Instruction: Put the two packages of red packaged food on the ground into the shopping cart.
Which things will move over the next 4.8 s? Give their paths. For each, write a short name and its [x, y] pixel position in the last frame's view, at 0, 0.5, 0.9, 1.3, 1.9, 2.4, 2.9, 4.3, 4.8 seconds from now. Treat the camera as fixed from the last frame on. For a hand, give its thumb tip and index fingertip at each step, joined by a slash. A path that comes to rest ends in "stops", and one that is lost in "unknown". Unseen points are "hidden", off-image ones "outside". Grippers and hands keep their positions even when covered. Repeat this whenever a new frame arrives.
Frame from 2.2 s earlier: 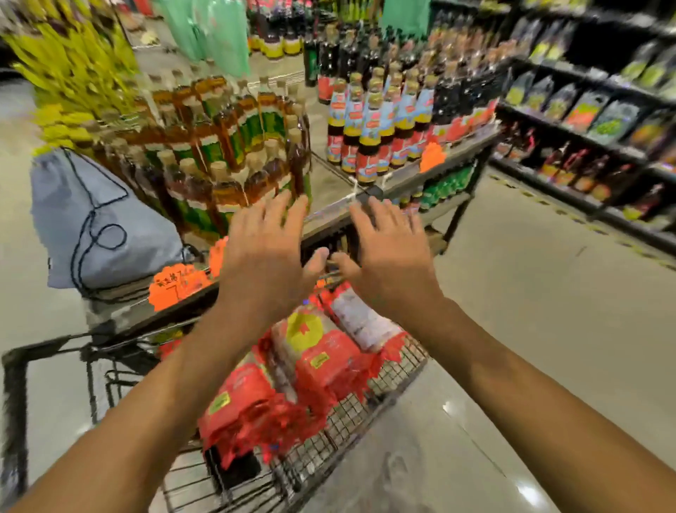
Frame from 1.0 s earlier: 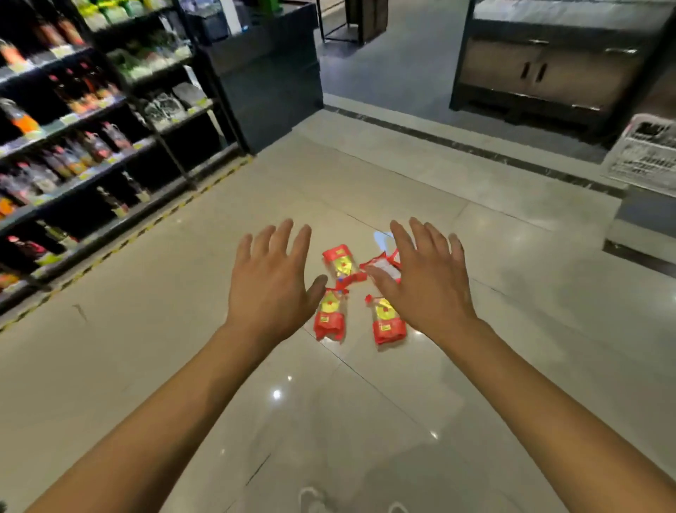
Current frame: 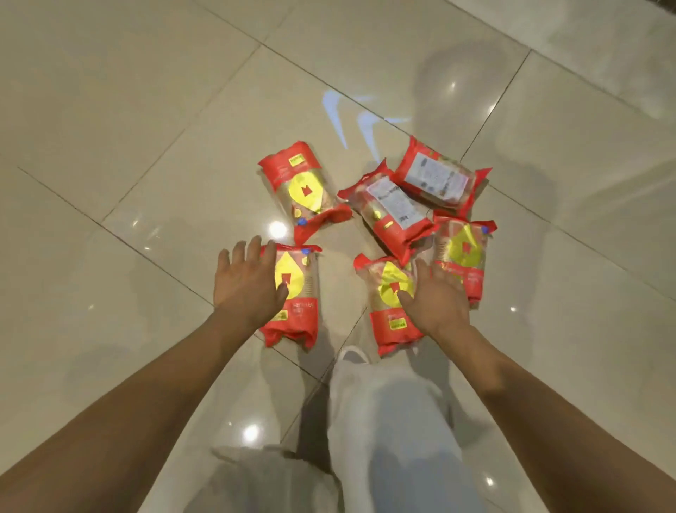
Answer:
red package with gold leaf emblem: [293, 296] [293, 293] [251, 283] hidden hidden hidden hidden hidden hidden
red package with gold leaf emblem: [393, 304] [387, 299] [343, 278] hidden hidden hidden hidden hidden hidden
left hand: [285, 282]/[268, 242] [301, 293]/[273, 276] [256, 290]/[220, 273] unknown
right hand: [400, 288]/[421, 258] [389, 301]/[399, 291] [339, 281]/[364, 257] unknown

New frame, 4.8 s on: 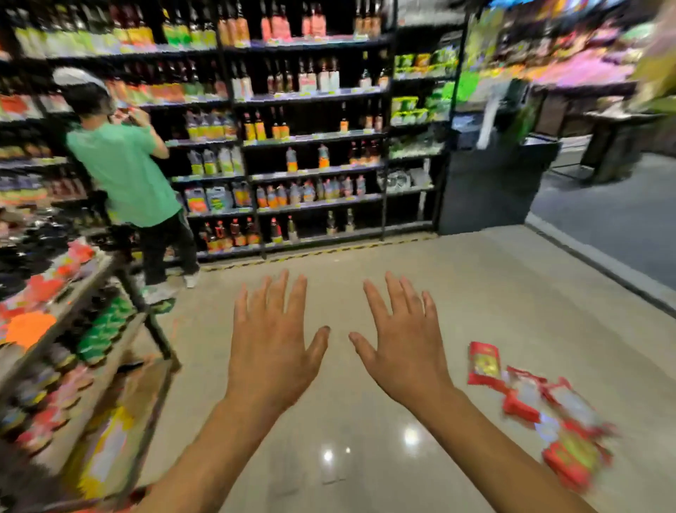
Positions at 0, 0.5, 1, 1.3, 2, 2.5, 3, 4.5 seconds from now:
red package with gold leaf emblem: [486, 365] [486, 365] [486, 365] [486, 365] [485, 365] [476, 334] [457, 228] outside
red package with white back label: [525, 395] [525, 395] [525, 395] [525, 395] [526, 394] [521, 347] [516, 223] outside
left hand: [327, 327]/[297, 281] [598, 291]/[577, 251] [545, 281]/[535, 264] [525, 301]/[520, 289] [493, 362]/[476, 360] [484, 335]/[470, 331] [472, 231]/[447, 227] outside
right hand: [351, 330]/[370, 283] [628, 299]/[660, 276] [582, 287]/[599, 287] [551, 312]/[564, 311] [523, 396]/[537, 400] [520, 352]/[534, 350] [516, 234]/[530, 224] outside

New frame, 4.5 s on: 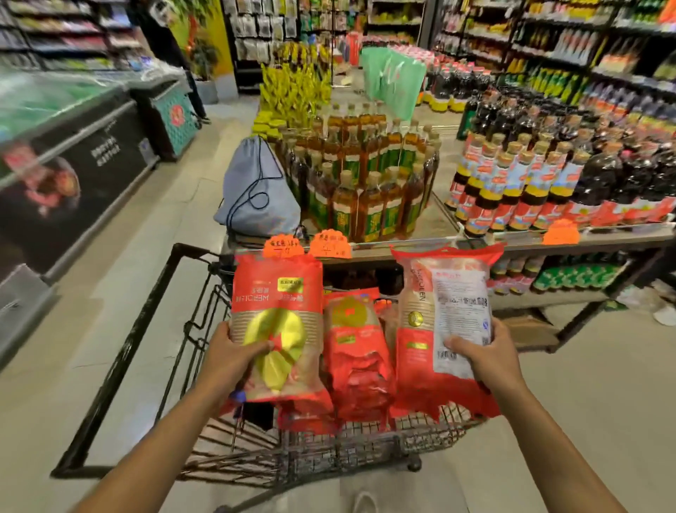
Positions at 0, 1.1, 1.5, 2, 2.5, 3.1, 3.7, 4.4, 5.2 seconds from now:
red package with white back label: [444, 328] [402, 326] stops
left hand: [274, 350]/[253, 328] [316, 259]/[299, 246] [387, 250]/[385, 203] outside unknown
right hand: [446, 345]/[473, 324] [392, 265]/[410, 251] [395, 264]/[433, 232] unknown

